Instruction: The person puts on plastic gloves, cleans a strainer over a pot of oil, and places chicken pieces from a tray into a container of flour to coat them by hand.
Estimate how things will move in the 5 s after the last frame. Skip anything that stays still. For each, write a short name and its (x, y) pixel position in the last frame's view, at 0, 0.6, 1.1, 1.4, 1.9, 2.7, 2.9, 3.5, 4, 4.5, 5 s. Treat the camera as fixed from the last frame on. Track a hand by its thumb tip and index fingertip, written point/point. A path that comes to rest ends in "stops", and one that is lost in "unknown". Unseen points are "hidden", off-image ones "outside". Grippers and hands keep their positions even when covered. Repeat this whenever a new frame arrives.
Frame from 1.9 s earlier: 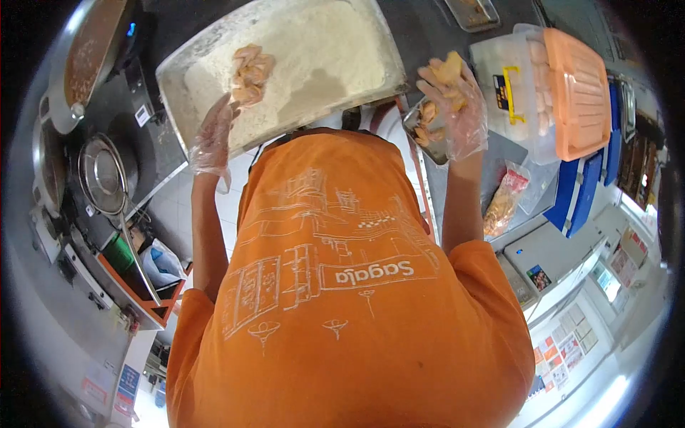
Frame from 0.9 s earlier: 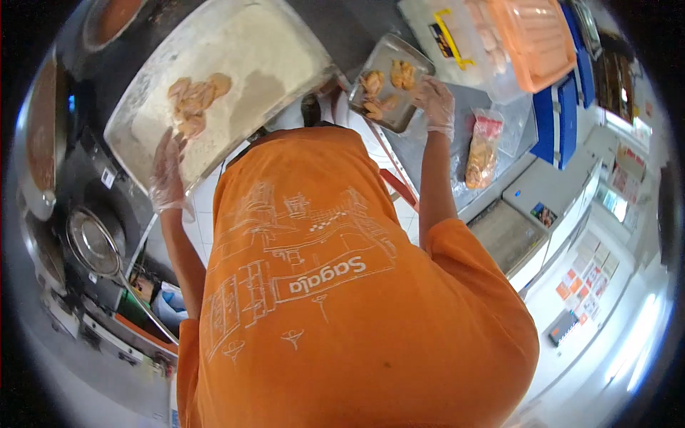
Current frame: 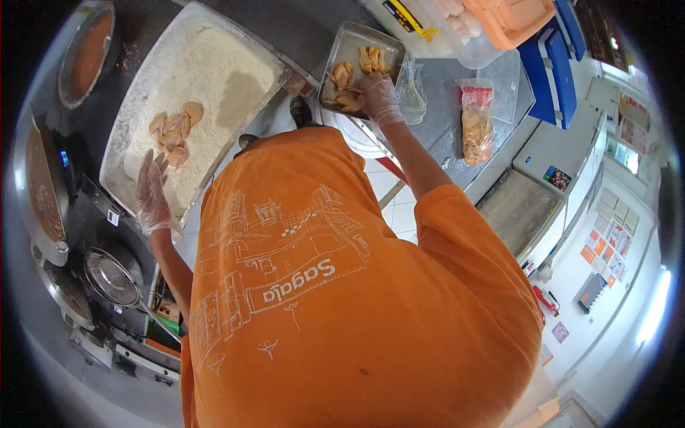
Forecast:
handful of raw chicken pieces: (341, 75) (338, 73) (378, 81) (304, 75) (194, 99) stops
handful of raw chicken pieces: hidden hidden (340, 73) hidden hidden (357, 72) (355, 65) (375, 80) (285, 61) (222, 84) (222, 84)
left hand: (153, 166)/(150, 153) (152, 169)/(150, 156) (146, 175)/(145, 161) (148, 170)/(147, 157) (146, 180)/(145, 167) (169, 170)/(165, 159) (163, 172)/(159, 161) (153, 172)/(149, 160) (154, 171)/(151, 157) (162, 171)/(158, 159) (171, 164)/(167, 152)
right hand: (357, 89)/(363, 85) (338, 75)/(345, 71) (375, 76)/(377, 76) (313, 74)/(305, 55) (310, 65)/(312, 48) (358, 69)/(359, 54) (357, 73)/(359, 63) (373, 71)/(363, 66) (275, 53)/(252, 49) (347, 45)/(347, 33) (366, 61)/(369, 51)

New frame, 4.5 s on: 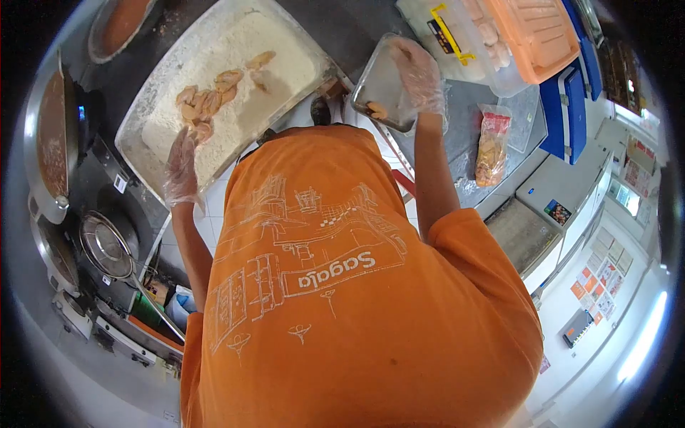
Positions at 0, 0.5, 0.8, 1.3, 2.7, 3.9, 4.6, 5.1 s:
clear and red plastic bag of chicken: (492, 147) (492, 147) (492, 147) (492, 147) (475, 166) (405, 170) (439, 238) (477, 182)
left hand: (189, 141)/(185, 129) (201, 135)/(197, 123) (202, 137)/(199, 123) (233, 77)/(228, 60) (519, 217)/(520, 199) (480, 242)/(470, 224) (455, 303)/(476, 282) (497, 202)/(506, 190)
right hand: (394, 55)/(395, 44) (400, 73)/(404, 65) (399, 60)/(397, 51) (437, 86)/(438, 77) (556, 222)/(544, 212) (443, 268)/(447, 237) (503, 332)/(512, 330) (521, 237)/(525, 232)

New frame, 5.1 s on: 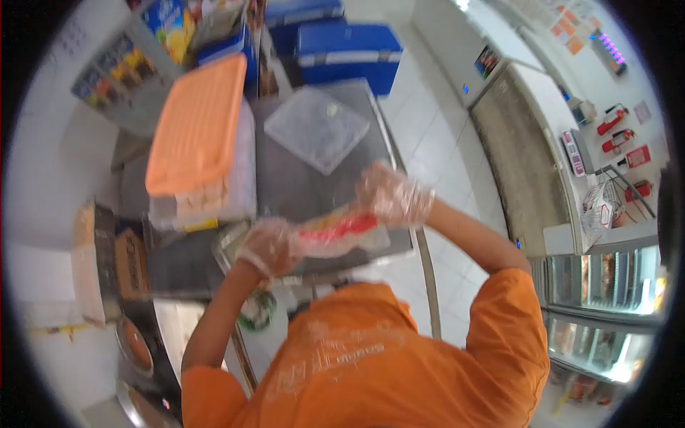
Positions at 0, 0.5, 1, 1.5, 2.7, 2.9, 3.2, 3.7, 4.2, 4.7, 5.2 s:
clear and red plastic bag of chicken: (334, 229) (340, 218) stops
handful of raw chicken pieces: hidden hidden hidden hidden (191, 343) (191, 343) (191, 343) (191, 343) (189, 343) (190, 344) (188, 315)
handful of raw chicken wings: hidden hidden hidden hidden hidden hidden (370, 213) (341, 241) (243, 267) (246, 259) (230, 266)
left hand: (302, 254)/(298, 235) (315, 282)/(310, 275) (292, 312)/(288, 304) (283, 317)/(279, 310) (253, 338)/(250, 331) (237, 346)/(236, 339) (220, 352)/(223, 343) (212, 357)/(215, 348) (202, 348)/(195, 344) (196, 347)/(196, 348) (188, 350)/(193, 350)
right hand: (374, 215)/(368, 209) (367, 232)/(360, 226) (350, 226)/(345, 210) (346, 227)/(347, 220) (354, 212)/(357, 207) (364, 206)/(368, 205) (368, 207)/(370, 205) (345, 228)/(346, 219) (245, 259)/(244, 251) (249, 251)/(250, 247) (231, 259)/(234, 250)

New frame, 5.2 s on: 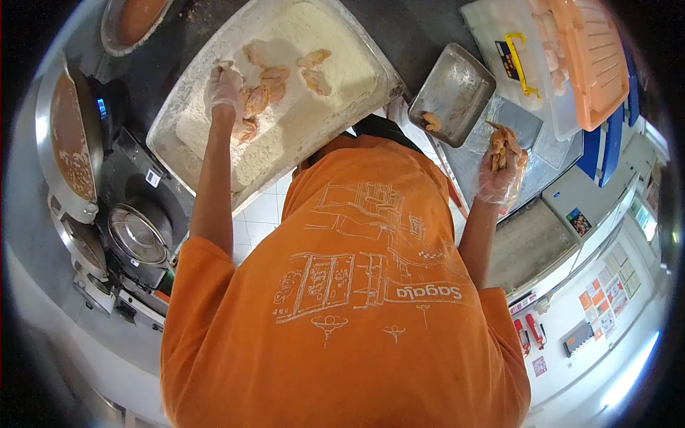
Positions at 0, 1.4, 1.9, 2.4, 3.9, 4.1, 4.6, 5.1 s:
handful of raw chicken wings: (502, 147) (452, 73) stops
handful of raw chicken pieces: hidden (466, 108) (444, 94) (430, 96) (318, 75) stops
left hand: (235, 62)/(234, 64) (282, 78)/(266, 61) (272, 110)/(258, 95) (251, 121)/(238, 106) (226, 134)/(217, 119) unknown
right hand: (510, 148)/(510, 136) (490, 107)/(492, 99) (448, 104)/(455, 100) (434, 97)/(441, 86) (453, 77)/(461, 74) (461, 79)/(467, 76) (422, 96)/(421, 68) (504, 195)/(508, 193)

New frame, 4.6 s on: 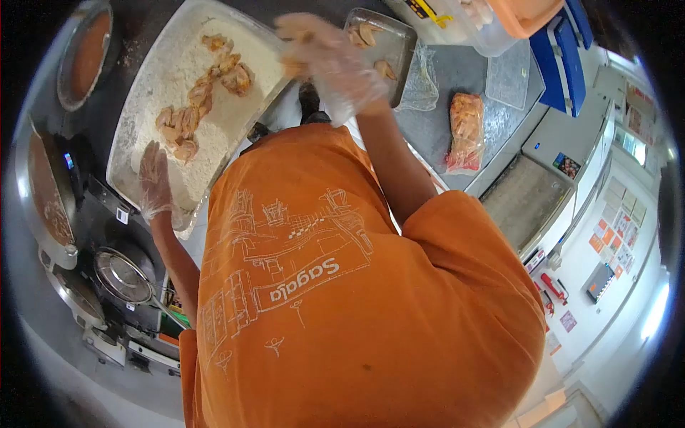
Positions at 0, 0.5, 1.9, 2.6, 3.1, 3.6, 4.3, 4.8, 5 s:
left hand: (162, 154)/(155, 143) (164, 135)/(159, 124) (185, 102)/(177, 87) (157, 151)/(151, 138) (163, 121)/(157, 108) (167, 131)/(161, 118) (198, 76)/(188, 66) (206, 77)/(196, 67) (208, 74)/(196, 63)
right hand: (297, 49)/(292, 27) (465, 144)/(469, 141) (471, 146)/(477, 144) (460, 153)/(467, 152) (439, 109)/(445, 104) (391, 64)/(392, 50) (459, 141)/(471, 138) (458, 139)/(469, 136) (468, 143)/(471, 141)

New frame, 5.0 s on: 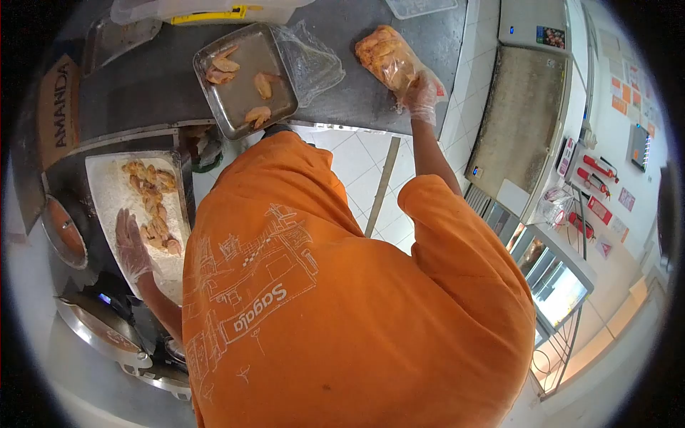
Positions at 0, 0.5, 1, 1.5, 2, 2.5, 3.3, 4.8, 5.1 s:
clear and red plastic bag of chicken: (394, 64) (395, 65) (396, 68) (401, 83) stops
handful of raw chicken pieces: hidden (406, 74) (427, 87) (446, 102) (166, 171) (162, 188) hidden hidden hidden
left hand: (130, 218)/(122, 210) (133, 221)/(123, 211) (139, 221)/(130, 211) (138, 229)/(130, 217) (157, 276)/(149, 270) (187, 266)/(180, 263) (148, 241)/(144, 238) (153, 251)/(144, 241) (174, 235)/(171, 225)
right hand: (408, 83)/(410, 77) (401, 81)/(403, 74) (419, 87)/(424, 79) (459, 103)/(453, 92) (170, 163)/(164, 165) (150, 187)/(147, 169) (134, 225)/(131, 199) (152, 222)/(144, 212) (171, 222)/(164, 208)

